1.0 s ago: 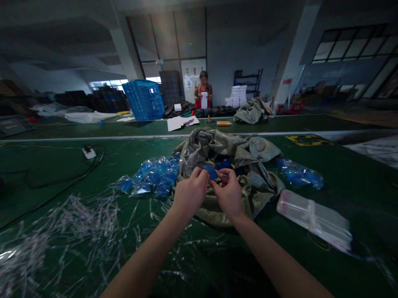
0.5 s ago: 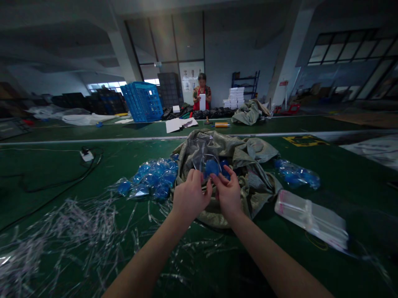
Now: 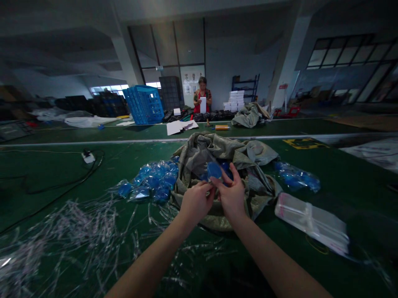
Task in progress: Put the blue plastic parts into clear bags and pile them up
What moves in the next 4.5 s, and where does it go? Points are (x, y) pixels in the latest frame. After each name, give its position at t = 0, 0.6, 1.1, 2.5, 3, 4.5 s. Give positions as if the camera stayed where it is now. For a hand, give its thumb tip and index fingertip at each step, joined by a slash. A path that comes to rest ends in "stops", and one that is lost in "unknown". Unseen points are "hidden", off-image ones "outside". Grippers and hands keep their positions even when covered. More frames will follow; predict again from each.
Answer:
blue round plastic part: (214, 171) (208, 175) (206, 173) (209, 170) (202, 182) (208, 191)
small clear plastic bag: (210, 167) (201, 170) (200, 170) (209, 167) (204, 177) (209, 184)
left hand: (213, 189)/(214, 194) (207, 182)/(207, 181) (184, 164)/(178, 162) (200, 171)/(201, 166) (197, 170)/(198, 170) (204, 175)/(205, 175)
right hand: (214, 177)/(230, 164) (209, 185)/(223, 163) (210, 184)/(227, 157) (219, 169)/(220, 171) (211, 177)/(211, 179) (214, 180)/(216, 180)

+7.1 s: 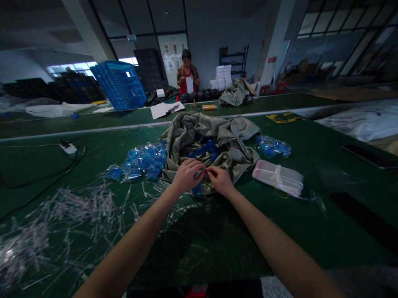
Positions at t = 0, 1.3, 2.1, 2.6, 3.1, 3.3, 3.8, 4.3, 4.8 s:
blue round plastic part: (197, 188) (199, 185) (199, 178) (198, 179) (198, 178) (197, 178) (200, 181) stops
left hand: (202, 171)/(206, 168) (185, 167)/(186, 168) (194, 169)/(195, 172) (193, 170)/(193, 174) (191, 170)/(191, 174) (191, 170)/(190, 174) (192, 173)/(192, 176) (189, 172)/(189, 175) (192, 171)/(190, 177)
right hand: (207, 172)/(204, 172) (208, 172)/(210, 169) (211, 168)/(214, 167) (205, 179)/(204, 178) (204, 175)/(206, 176) (205, 174)/(207, 177) (207, 173)/(208, 174) (208, 172)/(207, 172) (211, 167)/(210, 168)

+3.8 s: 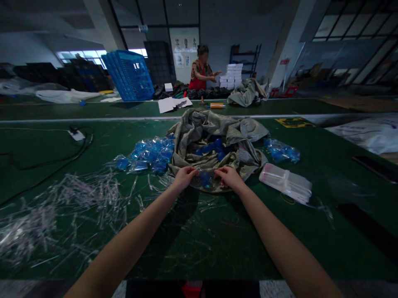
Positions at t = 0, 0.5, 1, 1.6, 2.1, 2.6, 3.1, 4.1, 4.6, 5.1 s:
left hand: (199, 170)/(199, 173) (196, 169)/(195, 172) (200, 169)/(197, 174) (201, 179)/(198, 180) (201, 181)/(199, 181) (203, 179)/(200, 179) (204, 178)/(198, 179) (205, 177)/(199, 178) (204, 176)/(198, 177) (208, 176)/(204, 175)
right hand: (213, 172)/(215, 173) (215, 171)/(214, 170) (218, 166)/(217, 167) (214, 178)/(218, 171) (212, 183)/(214, 176) (219, 177)/(216, 175) (217, 178)/(217, 178) (218, 177)/(218, 175) (221, 173)/(216, 174) (217, 176)/(217, 171)

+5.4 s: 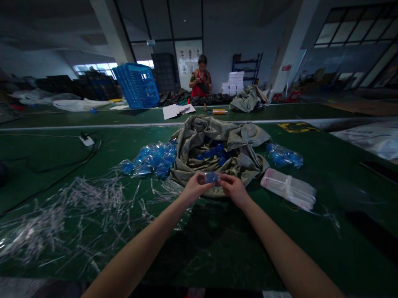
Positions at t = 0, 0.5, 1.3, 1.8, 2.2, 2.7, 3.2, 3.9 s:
left hand: (216, 184)/(209, 177) (215, 185)/(209, 178) (208, 178)/(208, 176) (206, 177)/(205, 175) (208, 177)/(206, 174) (209, 176)/(206, 172) (209, 177)/(207, 171) (214, 181)/(210, 177)

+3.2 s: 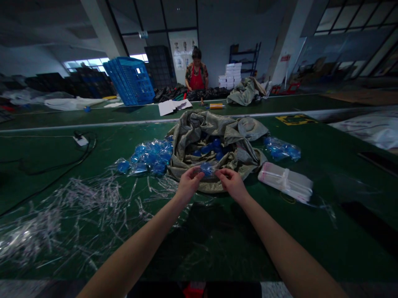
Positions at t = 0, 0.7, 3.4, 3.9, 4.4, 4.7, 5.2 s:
blue round plastic part: hidden hidden hidden (214, 168) (212, 183) (213, 183) (206, 180)
small clear plastic bag: hidden hidden hidden hidden (278, 176) (273, 174) (226, 183)
long flat dark blue slab: (372, 226) (372, 226) (376, 220) (380, 229) stops
left hand: (205, 173)/(203, 167) (210, 177)/(206, 173) (200, 148)/(196, 149) (217, 168)/(216, 161) (212, 187)/(214, 179) (213, 187)/(216, 177) (217, 182)/(221, 180)
right hand: (216, 172)/(217, 175) (216, 175)/(218, 170) (356, 207)/(366, 208) (275, 183)/(270, 181) (274, 177)/(273, 180) (270, 177)/(268, 179) (229, 182)/(233, 181)

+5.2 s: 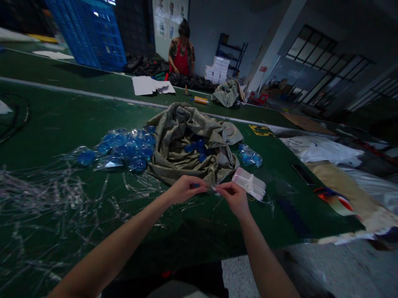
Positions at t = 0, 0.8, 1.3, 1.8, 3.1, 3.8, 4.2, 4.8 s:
blue round plastic part: (195, 185) (191, 183) (191, 183) (191, 183) (180, 184) (179, 175) (180, 175) (183, 180)
small clear plastic bag: (213, 190) (195, 189) (185, 191) (166, 191) (168, 177) (175, 166) (173, 172) (176, 181)
left hand: (206, 188)/(208, 186) (193, 194)/(192, 184) (179, 190)/(179, 192) (155, 193)/(154, 198) (173, 184)/(171, 184) (178, 188)/(177, 187) (174, 187)/(175, 189) (143, 171)/(165, 178)
right hand: (216, 189)/(218, 187) (197, 185)/(195, 191) (191, 190)/(198, 201) (184, 200)/(189, 210) (178, 189)/(181, 181) (181, 182)/(190, 172) (180, 181)/(190, 172) (184, 188)/(198, 165)

